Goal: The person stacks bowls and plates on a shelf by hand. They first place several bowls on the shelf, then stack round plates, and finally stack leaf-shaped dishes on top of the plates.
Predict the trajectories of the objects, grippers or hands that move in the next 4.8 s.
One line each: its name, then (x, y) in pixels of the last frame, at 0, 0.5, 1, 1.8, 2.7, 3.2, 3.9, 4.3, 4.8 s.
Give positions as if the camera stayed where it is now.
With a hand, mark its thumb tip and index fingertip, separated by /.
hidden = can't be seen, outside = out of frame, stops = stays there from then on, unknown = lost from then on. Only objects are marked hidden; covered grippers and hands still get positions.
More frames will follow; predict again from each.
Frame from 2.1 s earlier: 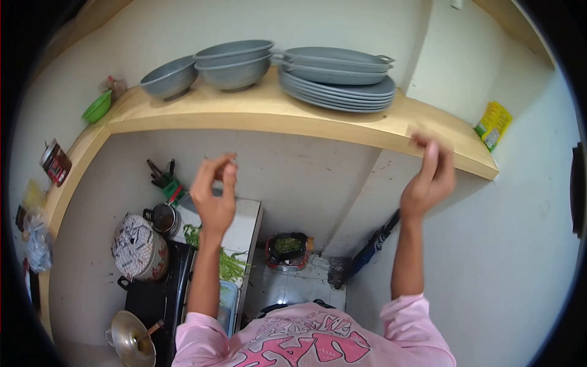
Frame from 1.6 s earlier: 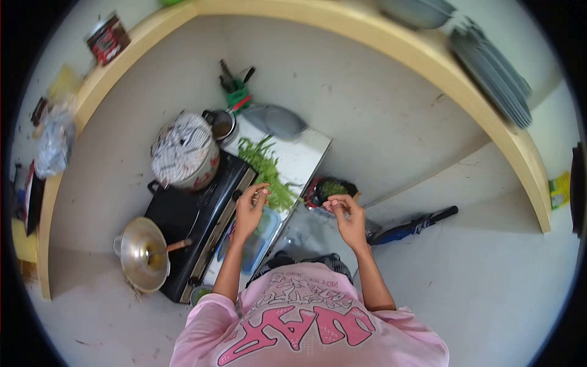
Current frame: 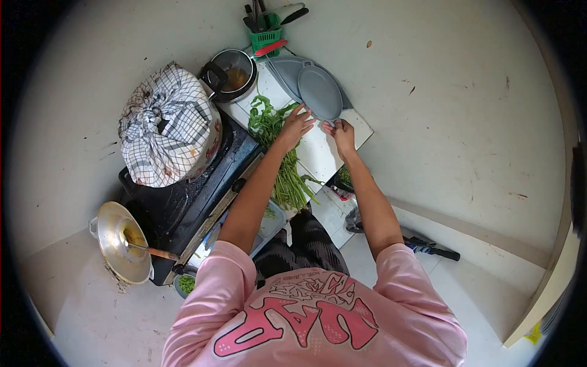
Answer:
gray oval dish with two handles: (320, 93) (314, 156) (298, 229) (422, 329) hidden hidden hidden hidden hidden
left hand: (310, 111)/(304, 104) (272, 138)/(273, 122) (244, 233)/(243, 207) (383, 349)/(397, 330) unknown
right hand: (337, 119)/(330, 118) (349, 185)/(343, 181) (346, 247)/(338, 243) (452, 342)/(454, 329) unknown

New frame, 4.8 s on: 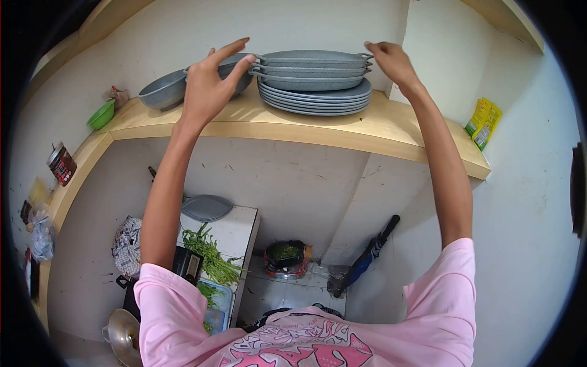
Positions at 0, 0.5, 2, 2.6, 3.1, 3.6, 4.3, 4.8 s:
gray leaf-shaped dish: (206, 207) (206, 207) (206, 207) (206, 208) (210, 209) (208, 241) (228, 258) (276, 221)
left hand: (250, 55)/(248, 43) (217, 227)/(218, 221) (197, 227)/(199, 229) (199, 214)/(198, 222) (200, 215)/(199, 221) (197, 253)/(176, 244) (183, 274)/(173, 248) (191, 226)/(184, 192)
right hand: (368, 44)/(372, 49) (289, 230)/(286, 230) (229, 216)/(231, 213) (228, 205)/(227, 200) (233, 208)/(232, 200) (243, 233)/(241, 236) (297, 250)/(287, 251) (382, 220)/(365, 204)

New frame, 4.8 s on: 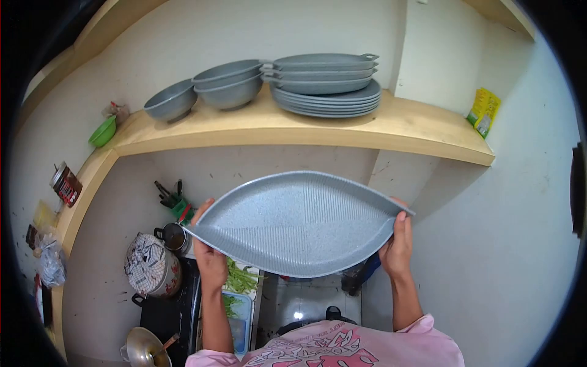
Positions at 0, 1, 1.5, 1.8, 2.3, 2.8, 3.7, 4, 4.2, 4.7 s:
gray leaf-shaped dish: (301, 224) (426, 110) (438, 115) (440, 114) (437, 115) (436, 113) (429, 114) stops
left hand: (219, 237)/(206, 203) (392, 119)/(383, 101) (411, 121)/(402, 115) (416, 116)/(406, 109) (412, 115)/(402, 108) (414, 117)/(404, 110) (306, 240)/(303, 234) (267, 274)/(267, 271) (241, 272)/(243, 270) (208, 254)/(210, 254)
right hand: (404, 213)/(385, 200) (471, 110)/(461, 105) (474, 116)/(469, 114) (474, 119)/(471, 113) (471, 120)/(468, 116) (470, 117)/(469, 112) (354, 235)/(353, 227) (317, 259)/(313, 254) (297, 265)/(293, 262) (250, 250)/(248, 247)

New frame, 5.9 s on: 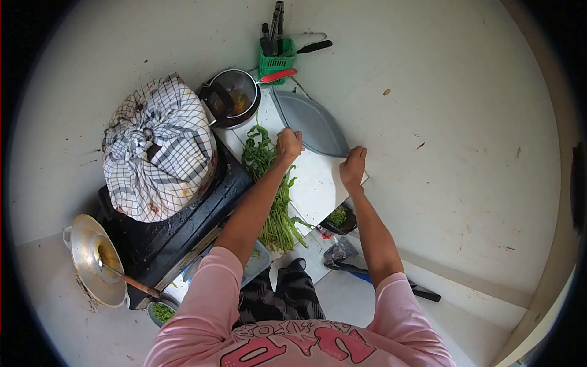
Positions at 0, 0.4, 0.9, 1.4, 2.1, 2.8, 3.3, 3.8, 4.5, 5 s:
gray leaf-shaped dish: (312, 124) (320, 142) (335, 230) (416, 332) outside hidden hidden hidden hidden hidden
left hand: (300, 132)/(297, 143) (306, 155)/(299, 160) (315, 246)/(273, 217) (392, 363)/(381, 327) outside/(467, 366) unknown
right hand: (349, 160)/(353, 153) (357, 182)/(356, 183) (381, 248)/(365, 235) (438, 332)/(432, 311) outside unknown

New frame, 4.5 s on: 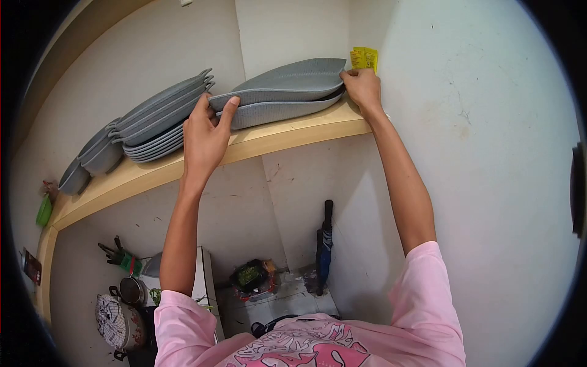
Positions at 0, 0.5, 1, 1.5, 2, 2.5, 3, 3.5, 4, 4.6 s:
left hand: (235, 97)/(223, 111) (237, 101)/(213, 103) (238, 102)/(219, 112) (225, 135)/(204, 116) (208, 279)/(205, 274) (181, 314)/(178, 309) (169, 312)/(168, 309) (163, 286)/(164, 285) (162, 273)/(159, 277) (165, 279)/(161, 281)
right hand: (341, 74)/(348, 77) (342, 78)/(347, 78) (344, 80)/(347, 78) (352, 88)/(351, 87) (260, 273)/(258, 275) (206, 295)/(207, 296) (187, 298)/(189, 299) (188, 268)/(190, 270) (178, 258)/(182, 253) (181, 258)/(185, 260)

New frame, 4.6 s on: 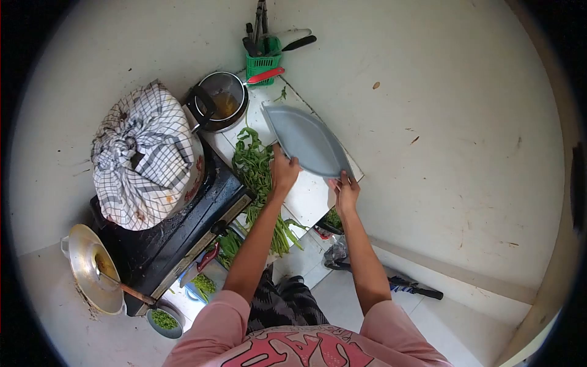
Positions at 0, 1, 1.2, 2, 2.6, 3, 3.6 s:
gray leaf-shaped dish: (308, 142) (398, 342) (411, 360) hidden hidden hidden hidden
left hand: (294, 158)/(283, 147) (358, 365)/(358, 330) outside/(391, 353) outside unknown
right hand: (344, 171)/(340, 171) (428, 325)/(422, 325) (432, 345)/(430, 339) outside unknown

